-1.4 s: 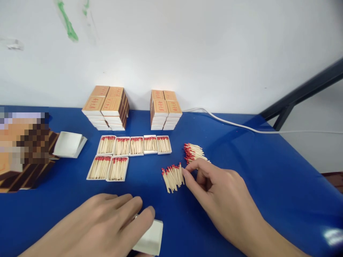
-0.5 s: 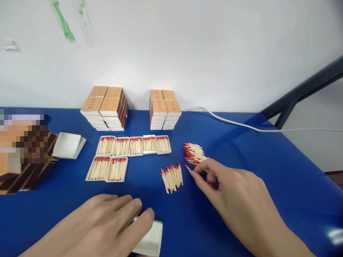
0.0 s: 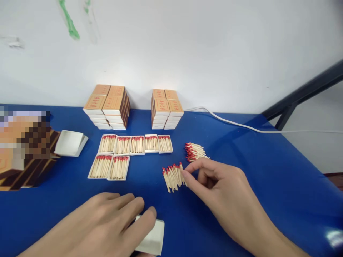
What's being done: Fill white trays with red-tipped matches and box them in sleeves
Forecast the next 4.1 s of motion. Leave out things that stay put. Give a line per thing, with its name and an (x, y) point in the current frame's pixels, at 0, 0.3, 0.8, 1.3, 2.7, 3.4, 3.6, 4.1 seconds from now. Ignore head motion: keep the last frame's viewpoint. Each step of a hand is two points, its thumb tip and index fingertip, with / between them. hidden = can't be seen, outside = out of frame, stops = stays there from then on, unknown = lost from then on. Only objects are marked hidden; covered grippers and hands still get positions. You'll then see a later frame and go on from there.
left hand: (156, 239)/(147, 228) (155, 240)/(150, 224) (156, 243)/(152, 219) (156, 237)/(150, 222) (155, 231)/(149, 226) (155, 232)/(150, 225) (154, 228)/(151, 220) (159, 231)/(155, 217)
right hand: (183, 170)/(188, 183) (189, 162)/(196, 179) (210, 169)/(206, 174) (202, 166)/(203, 176) (182, 172)/(189, 190) (186, 170)/(195, 189) (188, 178)/(198, 194) (189, 189)/(195, 202)

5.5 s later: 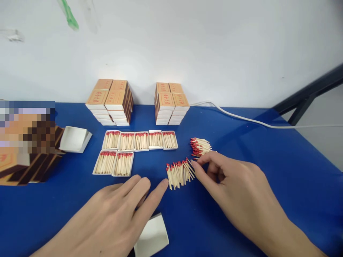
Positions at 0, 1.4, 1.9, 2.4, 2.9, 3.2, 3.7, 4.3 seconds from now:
left hand: (164, 252)/(169, 184) (157, 247)/(166, 188) (158, 251)/(166, 188) (159, 253)/(165, 189) (159, 253)/(164, 190) (161, 252)/(165, 189) (159, 256)/(163, 191) (159, 253)/(166, 188)
right hand: (195, 163)/(200, 172) (203, 156)/(202, 158) (203, 153)/(208, 159) (181, 175)/(190, 181) (180, 166)/(188, 179) (181, 166)/(189, 178) (182, 164)/(189, 175) (198, 165)/(202, 170)

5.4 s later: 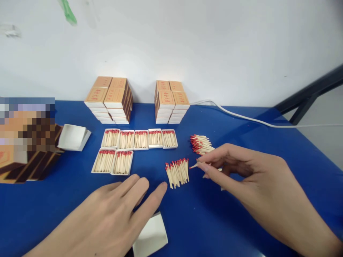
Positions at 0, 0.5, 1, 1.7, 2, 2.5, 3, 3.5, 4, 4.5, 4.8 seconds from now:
right hand: (199, 161)/(200, 165) (201, 168)/(193, 172) (199, 166)/(191, 162) (201, 163)/(203, 169) (201, 159)/(204, 164) (201, 158)/(201, 165) (204, 170)/(210, 182) (191, 171)/(198, 171) (192, 184)/(199, 175) (194, 173)/(197, 175) (208, 171)/(210, 167)

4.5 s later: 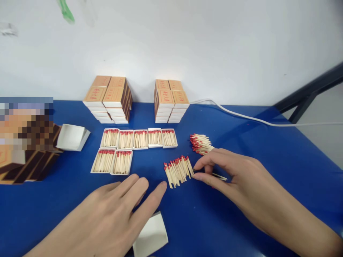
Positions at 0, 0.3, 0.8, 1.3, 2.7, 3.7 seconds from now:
left hand: (156, 253)/(165, 189) (156, 251)/(164, 187) (154, 254)/(163, 189) (154, 253)/(164, 189) (148, 253)/(153, 195) (164, 228)/(160, 180)
right hand: (194, 172)/(197, 174) (208, 170)/(210, 166) (212, 169)/(217, 175) (197, 159)/(199, 169) (209, 154)/(208, 158) (187, 165)/(188, 175)

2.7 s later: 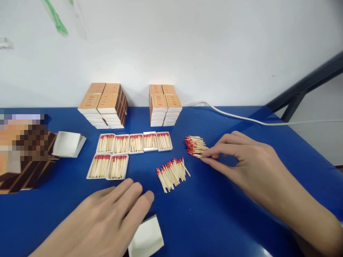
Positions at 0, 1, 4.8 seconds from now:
left hand: outside/(150, 199) (161, 232)/(156, 184) unknown
right hand: (204, 155)/(203, 160) (181, 168)/(183, 178) (206, 145)/(218, 172)

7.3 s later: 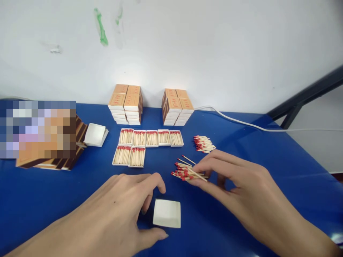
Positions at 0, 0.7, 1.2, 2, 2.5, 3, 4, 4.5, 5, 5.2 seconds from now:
white matchbox tray: (167, 213) (169, 207) (167, 201) (169, 202) (170, 204) (171, 203) (169, 201) (166, 192) (167, 192) (169, 193)
bunch of red-tipped matches: (189, 173) (168, 205) (165, 200) (170, 200) (170, 203) (171, 202) (168, 201) (166, 191) (166, 192) (168, 192)
left hand: (154, 225)/(159, 200) (166, 211)/(155, 205) (167, 212)/(160, 198) (159, 204)/(161, 210) unknown
right hand: (190, 172)/(189, 178) (172, 205)/(168, 218) (168, 196)/(167, 203) (177, 200)/(174, 198) (177, 195)/(180, 200) (179, 199)/(181, 203) (175, 192)/(180, 201) (176, 188)/(175, 196) (176, 186)/(174, 192) (182, 178)/(178, 177)

